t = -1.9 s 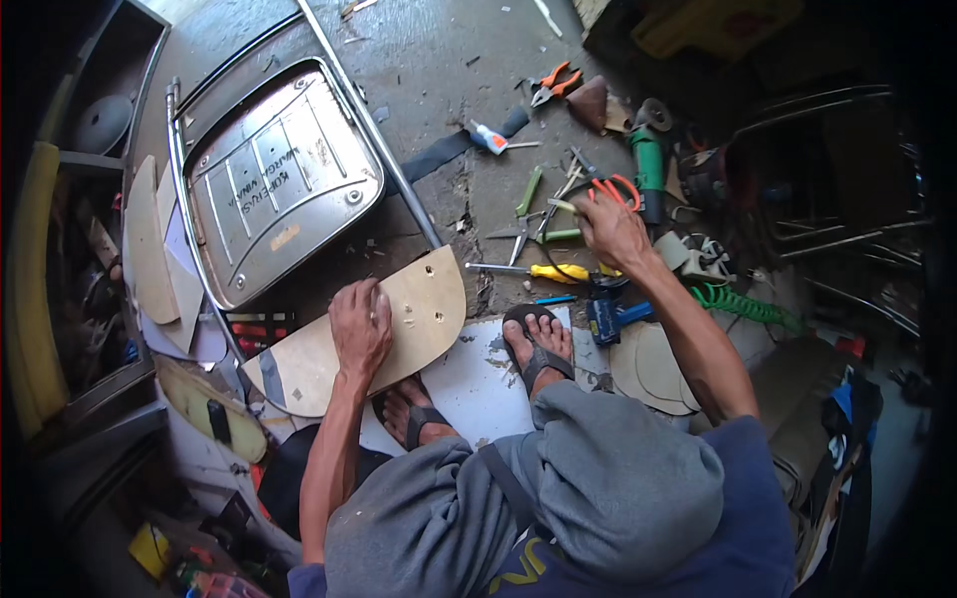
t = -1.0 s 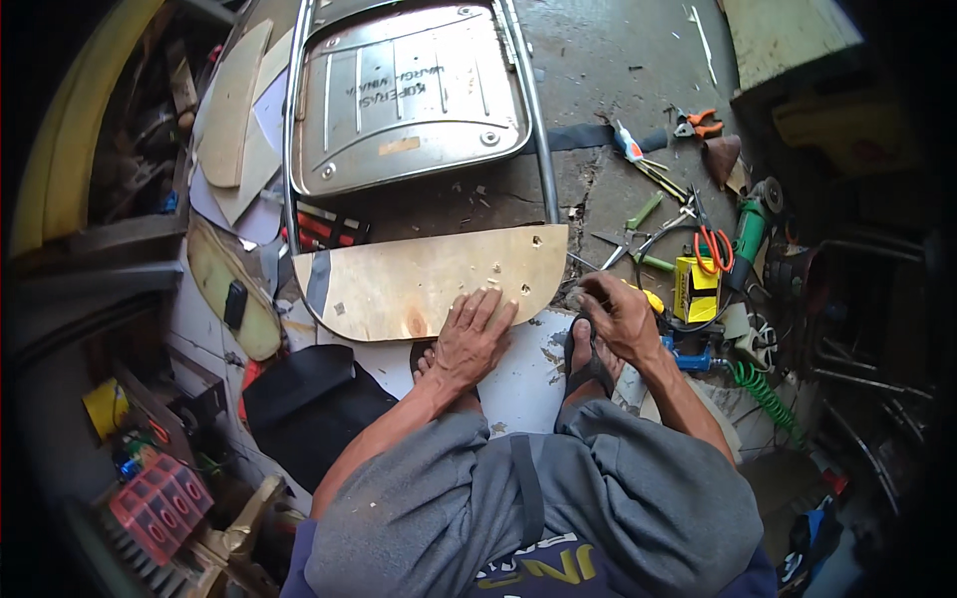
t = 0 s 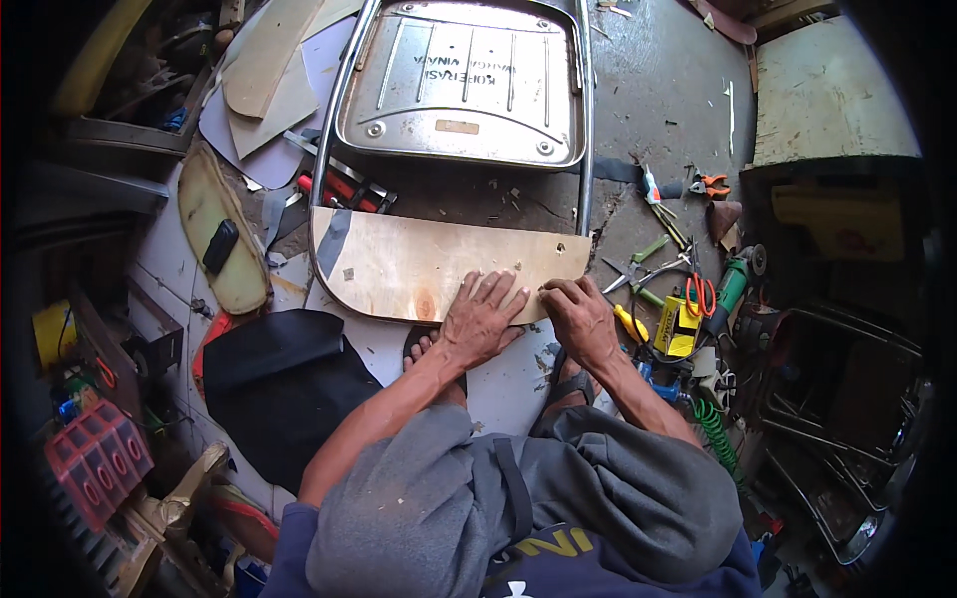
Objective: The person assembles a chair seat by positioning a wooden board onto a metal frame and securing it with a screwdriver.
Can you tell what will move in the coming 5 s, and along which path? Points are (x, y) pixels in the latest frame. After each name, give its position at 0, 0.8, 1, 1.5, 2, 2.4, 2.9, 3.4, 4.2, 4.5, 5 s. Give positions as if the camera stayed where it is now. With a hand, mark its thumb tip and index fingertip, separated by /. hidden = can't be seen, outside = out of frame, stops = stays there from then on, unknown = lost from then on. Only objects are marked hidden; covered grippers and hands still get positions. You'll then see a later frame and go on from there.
slim utility knife: (670, 226) (670, 226) (670, 226) (670, 226) (670, 226) (670, 226) (668, 221) (676, 242) (551, 313) (546, 307) (544, 306)
left hand: (518, 333)/(526, 290) (535, 298)/(549, 236) (535, 294)/(548, 238) (536, 294)/(545, 244) (535, 305)/(546, 246) (536, 300)/(552, 249) (523, 306)/(525, 292) (504, 298)/(502, 284) (533, 219)/(525, 210) (536, 217)/(524, 199) (537, 218)/(525, 208)
right hand: (554, 308)/(547, 297) (549, 305)/(554, 291) (566, 305)/(594, 289) (547, 305)/(573, 295) (542, 304)/(567, 295) (566, 302)/(582, 298) (672, 248)/(676, 229) (674, 257)/(678, 249) (554, 323)/(561, 324) (555, 307)/(547, 319) (545, 313)/(545, 332)

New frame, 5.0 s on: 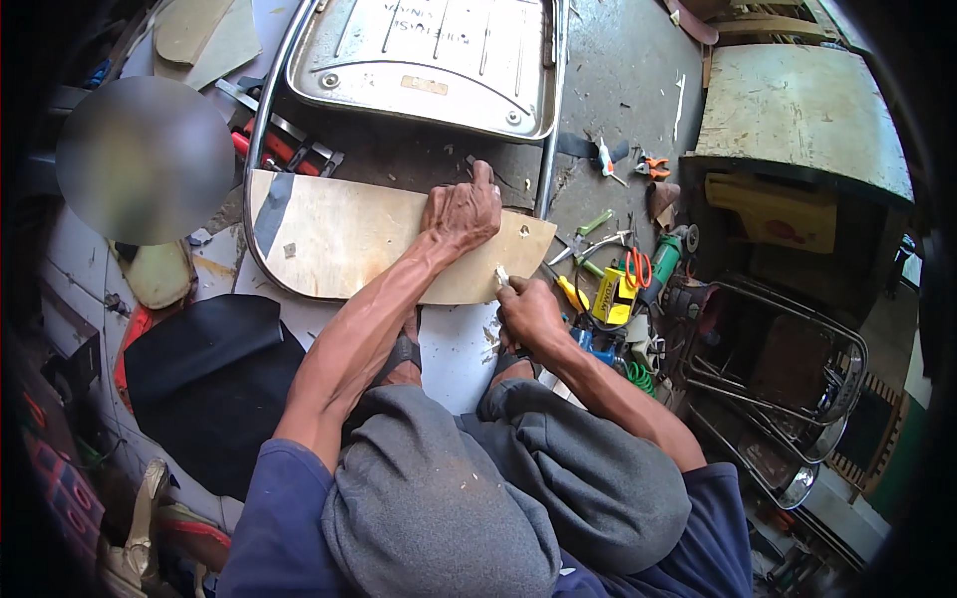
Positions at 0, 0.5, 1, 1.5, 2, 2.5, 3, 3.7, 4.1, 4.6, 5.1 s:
slim utility knife: (505, 283) (513, 278) (511, 282) (507, 286) (518, 277) (512, 271) (513, 270) (511, 270) (512, 270) (515, 279) (581, 272)
right hand: (502, 288)/(500, 307) (510, 288)/(513, 291) (510, 294)/(517, 305) (511, 292)/(509, 302) (521, 295)/(526, 285) (523, 281)/(533, 277) (523, 281)/(532, 281) (519, 276)/(530, 276) (522, 281)/(533, 283) (519, 284)/(523, 301) (581, 286)/(588, 275)

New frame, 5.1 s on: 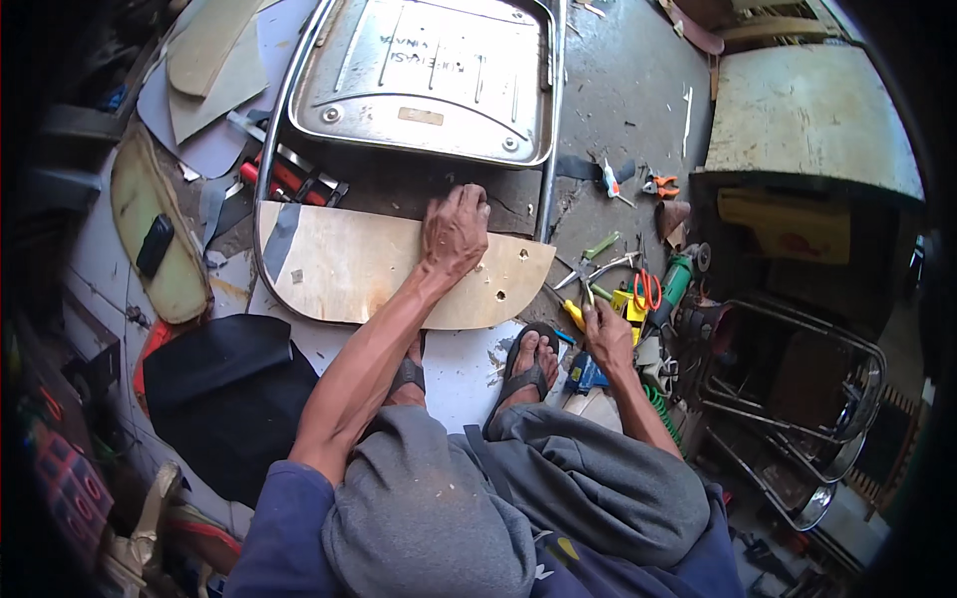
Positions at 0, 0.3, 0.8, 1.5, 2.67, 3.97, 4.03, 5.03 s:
slim utility knife: (588, 295) (601, 316) stops
left hand: (486, 203)/(483, 190) (496, 297)/(496, 288) (492, 299)/(492, 291) (488, 298)/(478, 288) (509, 280)/(485, 243) stops
right hand: (587, 309)/(595, 298) (529, 289)/(531, 282) (523, 288)/(525, 280) (517, 288)/(527, 274) (492, 299)/(509, 284) (491, 293)/(509, 281) (491, 293)/(511, 281) (496, 297)/(521, 287)

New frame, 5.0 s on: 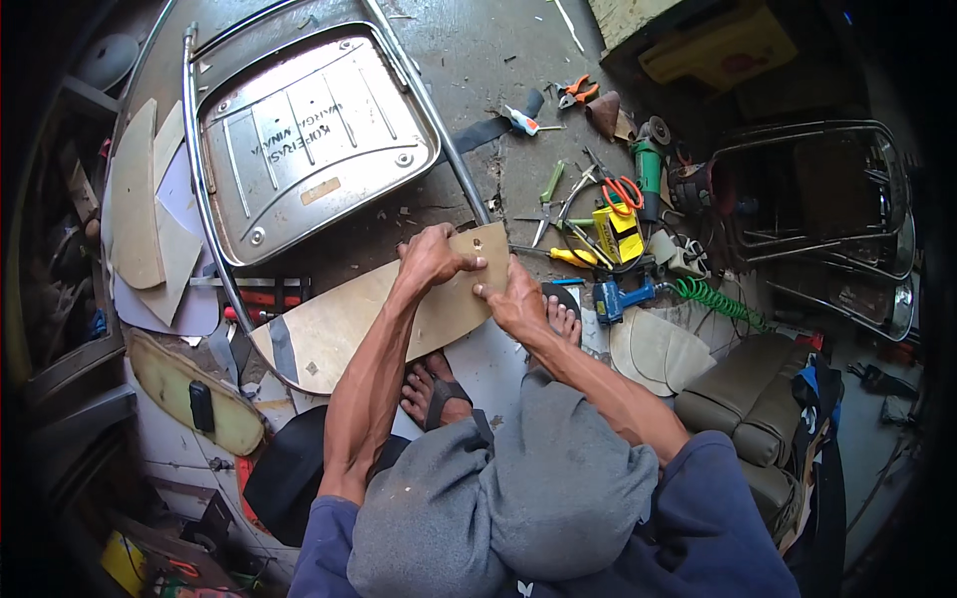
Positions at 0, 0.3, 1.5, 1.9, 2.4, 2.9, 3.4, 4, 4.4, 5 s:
left hand: (482, 265)/(453, 243) (487, 265)/(468, 247) (475, 256)/(449, 244) (473, 254)/(452, 247) (466, 248)/(443, 245) (466, 251)/(436, 233) (470, 288)/(443, 245) (463, 299)/(443, 261) (479, 305)/(444, 261) (481, 310)/(444, 264)
right hand: (479, 288)/(498, 265) (480, 293)/(489, 263) (475, 288)/(479, 270) (480, 294)/(477, 285) (478, 297)/(479, 295) (484, 301)/(498, 296) (489, 287)/(500, 291) (485, 286)/(501, 286) (486, 284)/(500, 287) (487, 277)/(494, 291)

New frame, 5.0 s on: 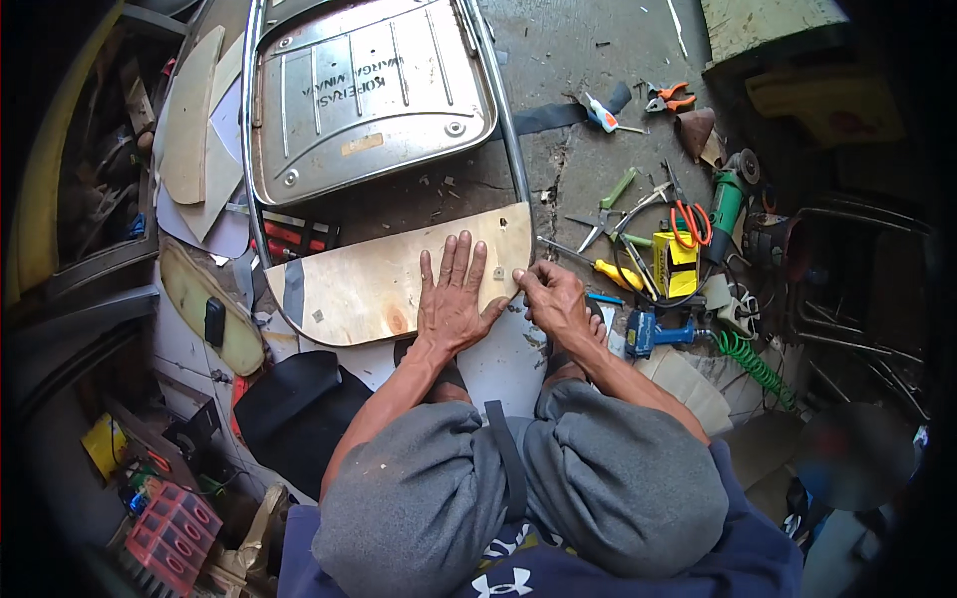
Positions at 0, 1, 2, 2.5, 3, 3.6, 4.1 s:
curved plywood board: (401, 280) hidden (402, 279) (402, 276) (398, 273) (272, 246) (339, 242)
metal folding chair frame: (371, 105) (371, 105) (371, 105) (371, 105) (371, 105) (301, 31) (334, 48)
right hand: (519, 272)/(524, 287) (598, 299)/(597, 305) (524, 243)/(520, 239) (541, 262)/(531, 262) (575, 302)/(571, 296) (615, 289)/(613, 281) (622, 227)/(625, 213)

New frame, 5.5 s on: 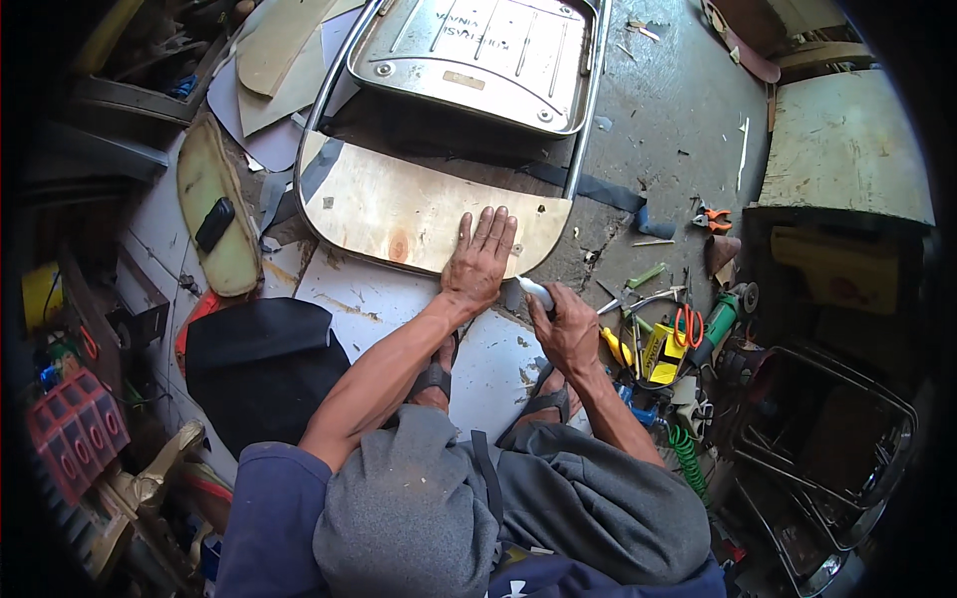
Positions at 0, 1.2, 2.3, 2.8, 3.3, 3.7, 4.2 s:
small white glue bottle: (537, 293) (537, 269) (546, 250) (545, 240) (546, 241) (592, 253) (594, 271)
right hand: (532, 299)/(541, 290) (534, 274)/(546, 275) (538, 248)/(550, 252) (538, 240)/(551, 241) (538, 241)/(551, 242) (595, 260)/(589, 254) (648, 280)/(646, 274)

